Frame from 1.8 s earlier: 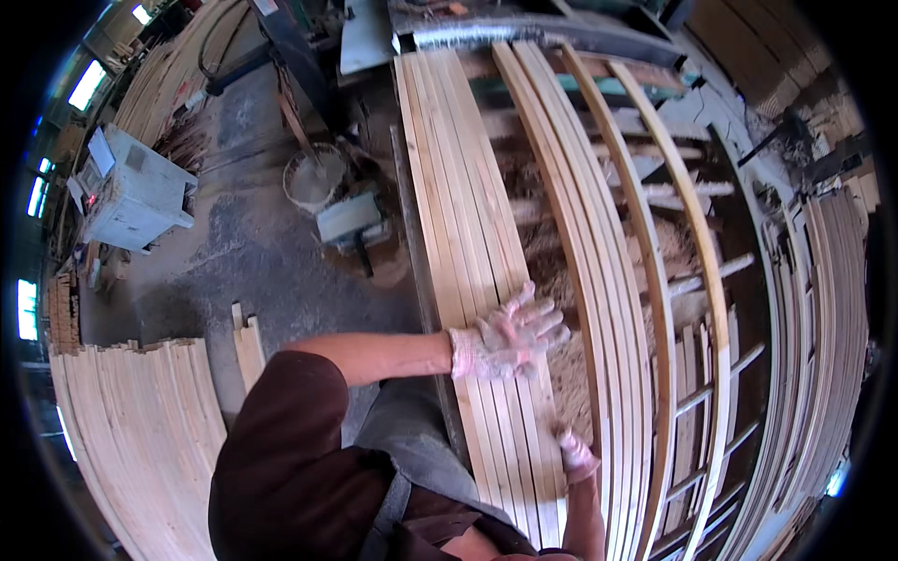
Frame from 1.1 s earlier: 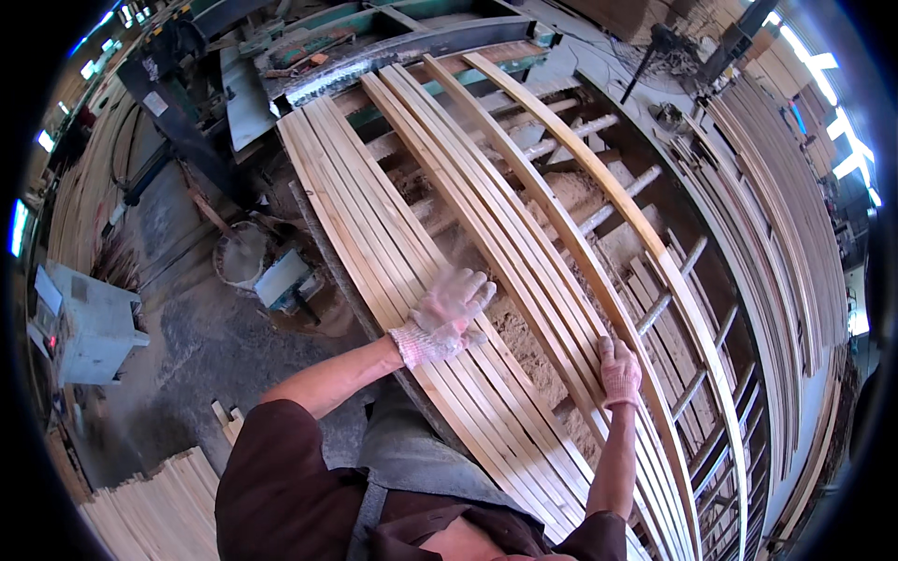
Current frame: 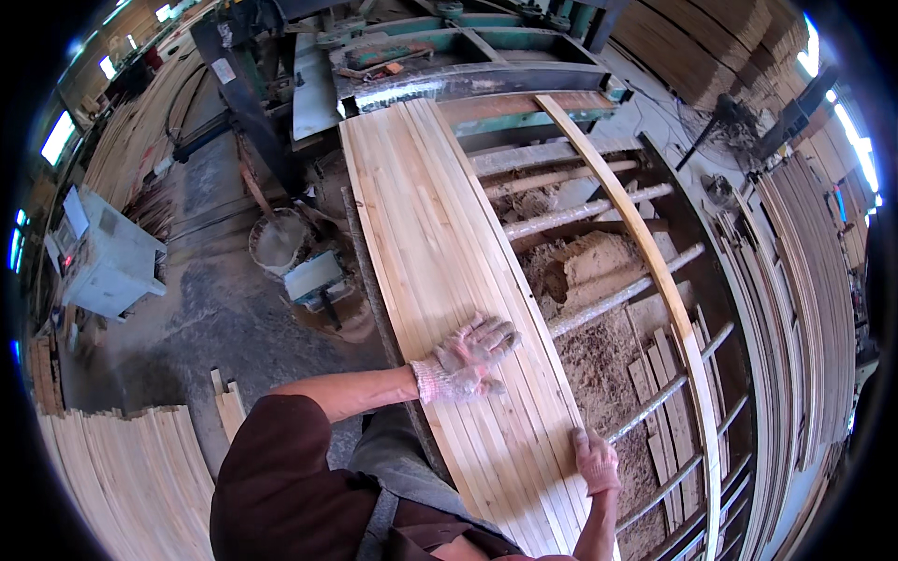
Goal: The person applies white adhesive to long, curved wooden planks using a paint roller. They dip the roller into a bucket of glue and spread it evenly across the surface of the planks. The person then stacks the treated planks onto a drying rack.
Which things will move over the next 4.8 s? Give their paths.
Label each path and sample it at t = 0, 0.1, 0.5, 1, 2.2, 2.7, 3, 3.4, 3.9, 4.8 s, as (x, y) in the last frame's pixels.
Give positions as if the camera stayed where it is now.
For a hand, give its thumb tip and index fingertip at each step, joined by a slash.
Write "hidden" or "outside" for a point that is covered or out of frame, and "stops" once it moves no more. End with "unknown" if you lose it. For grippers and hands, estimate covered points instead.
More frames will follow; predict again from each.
wide bunch of long wooden strips: (470, 323) (463, 318) (466, 302) (436, 316) (436, 316) (440, 324) (461, 362) (502, 463) (544, 517) (495, 434)
narrow bunch of long wooden strips: hidden hidden hidden (538, 305) (536, 290) (537, 293) (550, 359) (567, 419) hidden hidden
single long wooden strip: (594, 299) (594, 299) (594, 299) (594, 299) (594, 299) (594, 299) (594, 299) (611, 422) hidden hidden
right hand: (580, 431)/(581, 437) (577, 421)/(582, 434) (577, 389)/(557, 405) (599, 398)/(587, 409) (566, 421)/(604, 395) (528, 420)/(533, 417) (535, 436)/(546, 432) (621, 436)/(618, 445) (589, 451)/(582, 466) (548, 454)/(550, 456)

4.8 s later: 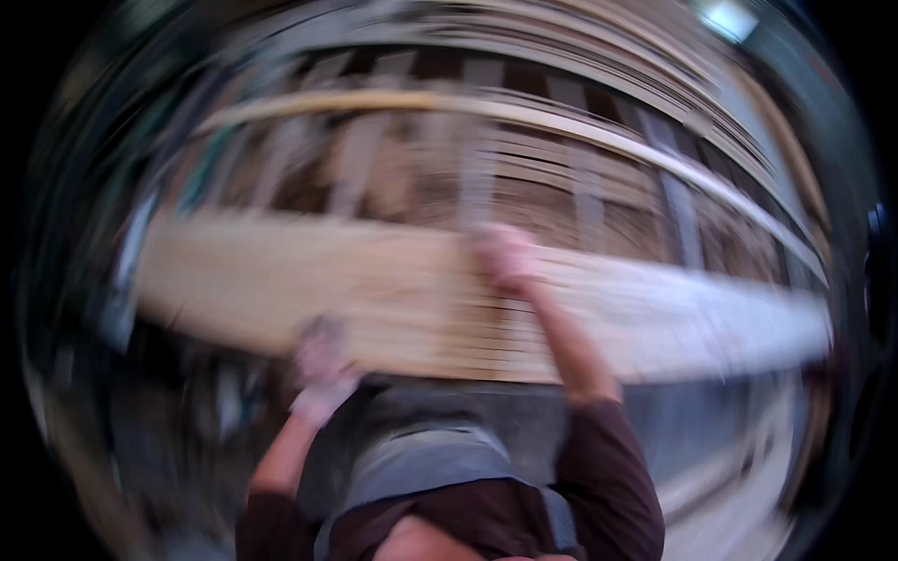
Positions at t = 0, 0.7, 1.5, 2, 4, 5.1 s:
teal glue roller with hopper: (243, 358) (243, 358) (245, 362) (449, 252) (201, 144) (200, 166)
wide bunch of long wooden strips: (449, 302) (358, 226) (358, 226) (358, 226) (300, 212) (294, 214)
left hand: (358, 364)/(337, 325) (319, 415)/(325, 414) (287, 465)/(300, 464) (316, 401)/(325, 404) (189, 268)/(219, 243) (185, 265)/(207, 236)
right hand: (490, 268)/(494, 268) (268, 363)/(274, 348) (257, 374)/(259, 358) (475, 286)/(476, 276) (205, 165)/(219, 153) (205, 186)/(218, 176)

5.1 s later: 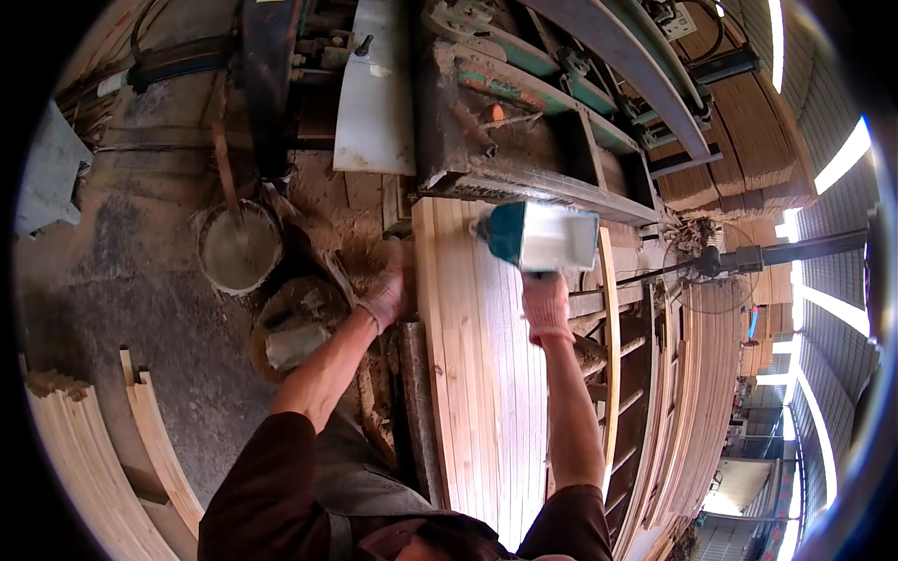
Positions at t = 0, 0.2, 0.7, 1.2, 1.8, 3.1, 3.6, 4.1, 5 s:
teal glue roller with hopper: (542, 238) (536, 361) (491, 261) (494, 248) (513, 353) outside (546, 432) (552, 416) outside
wide bunch of long wooden strips: (484, 358) (478, 349) (484, 369) (485, 381) (489, 402) (477, 469) stops
left hand: (399, 239)/(440, 253) (391, 242)/(421, 256) (393, 241)/(433, 247) (398, 241)/(429, 259) (394, 241)/(443, 261) (419, 380)/(399, 363) (416, 394)/(396, 361) (349, 470)/(342, 446) outside
right hand: (523, 270)/(532, 276) (529, 390)/(532, 381) (489, 301)/(489, 297) (482, 276)/(484, 266) (507, 376)/(508, 365) outside (528, 466)/(530, 457) (537, 440)/(542, 427) outside

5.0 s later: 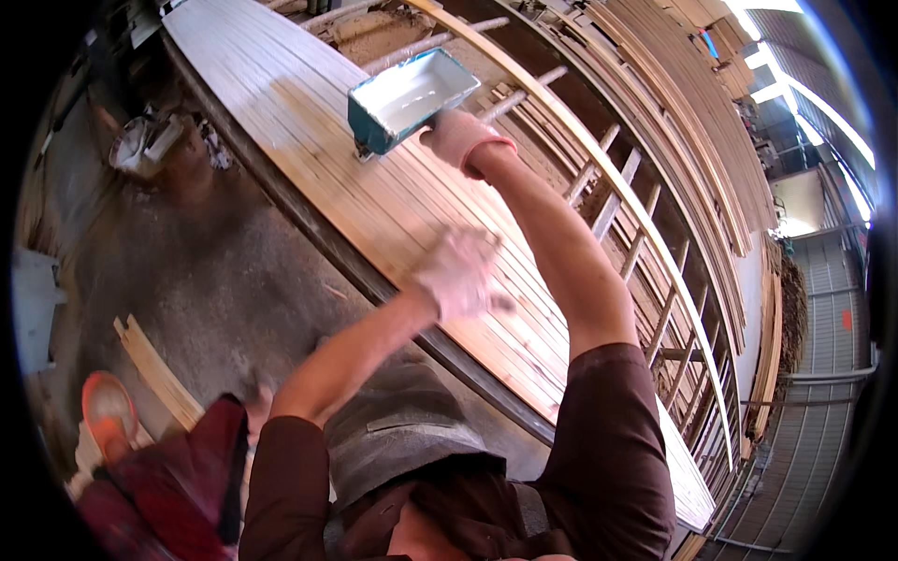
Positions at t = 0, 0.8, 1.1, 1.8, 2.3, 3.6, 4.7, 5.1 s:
teal glue roller with hopper: (411, 101) (596, 305) (620, 321) (668, 404) (681, 431) (703, 488) (709, 501) (709, 504)
wide bunch of long wooden strips: (421, 217) (577, 400) (607, 418) (646, 460) (657, 467) (654, 480) stops
left hand: (516, 312)/(508, 247) (608, 482)/(619, 442) (626, 464)/(620, 423) (644, 480)/(640, 457) (674, 476)/(673, 455) (653, 536)/(645, 533) (658, 545)/(652, 545) (659, 549)/(654, 549)
right hand: (430, 140)/(441, 139) (602, 332)/(601, 320) (615, 348)/(614, 336) (669, 418)/(669, 406) (680, 439)/(678, 431) (704, 493)/(704, 491) (708, 505)/(708, 503) (706, 508)/(707, 503)

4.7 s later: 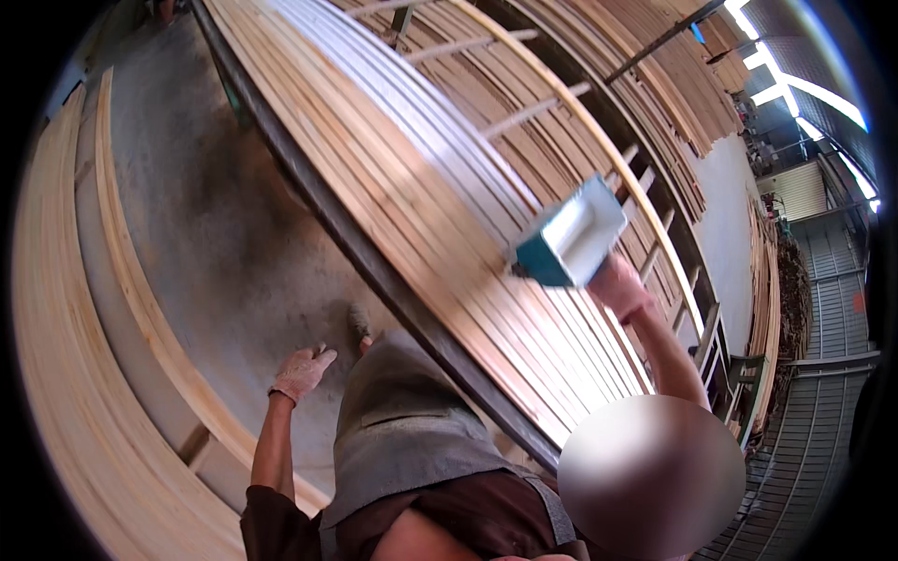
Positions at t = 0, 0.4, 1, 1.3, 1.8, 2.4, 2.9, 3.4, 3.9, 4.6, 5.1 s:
teal glue roller with hopper: (571, 236) (561, 227) (660, 419) (653, 397) (669, 425) (670, 458) (628, 409) (548, 381) (644, 472) (635, 436) (667, 461)
wide bunch of long wooden strips: (428, 217) (428, 217) (428, 217) (428, 217) (428, 217) (599, 400) (589, 418) stops
left hand: (332, 359)/(323, 358) (407, 449)/(397, 444) (486, 471)/(467, 458) (519, 497)/(504, 483) (585, 485)/(591, 469) (596, 478)/(601, 457) (500, 488)/(480, 478) (482, 493)/(472, 484) (511, 492)/(499, 487) (497, 494)/(493, 485) (625, 468)/(625, 447)
right hand: (576, 262)/(572, 251) (566, 264)/(570, 253) (662, 436)/(658, 428) (661, 424)/(659, 418) (673, 445)/(671, 440) (669, 474)/(670, 469) (636, 431)/(636, 423) (583, 391)/(582, 378) (644, 486)/(645, 476) (643, 463)/(643, 459) (660, 476)/(658, 474)

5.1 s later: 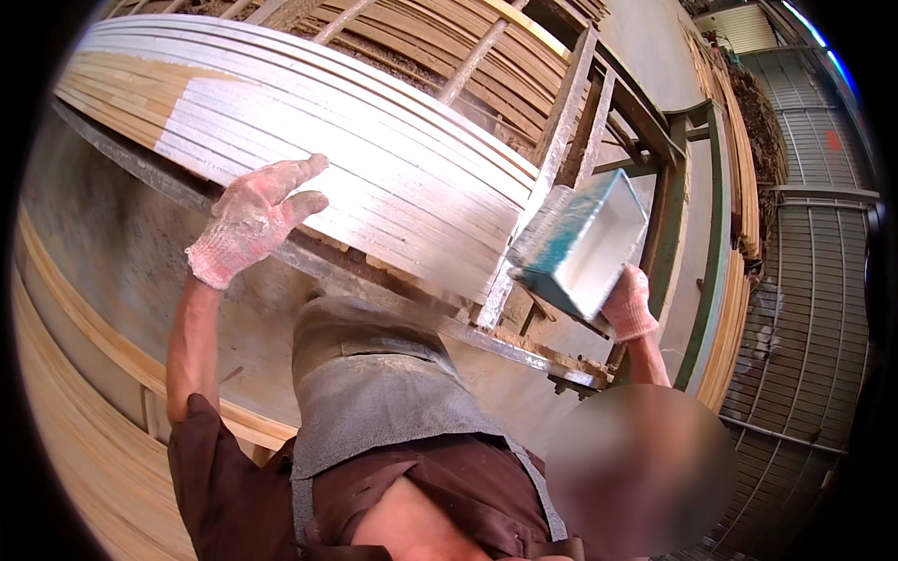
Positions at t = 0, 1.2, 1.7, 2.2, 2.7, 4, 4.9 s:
teal glue roller with hopper: (586, 247) (611, 276) (546, 243) (468, 168) (463, 223) (426, 191) (136, 34)
wide bunch of long wooden strips: (337, 154) (342, 163) (324, 181) (324, 181) (324, 181) (119, 83) hidden
left hand: (324, 199)/(320, 161) (501, 142)/(454, 136) (365, 50)/(347, 37) (159, 232)/(175, 224) (222, 358)/(240, 364) unknown
right hand: (583, 276)/(580, 275) (603, 304)/(607, 293) (548, 269)/(549, 259) (478, 212)/(475, 200) (480, 265)/(475, 248) (416, 219)/(417, 199) (133, 43)/(139, 37)

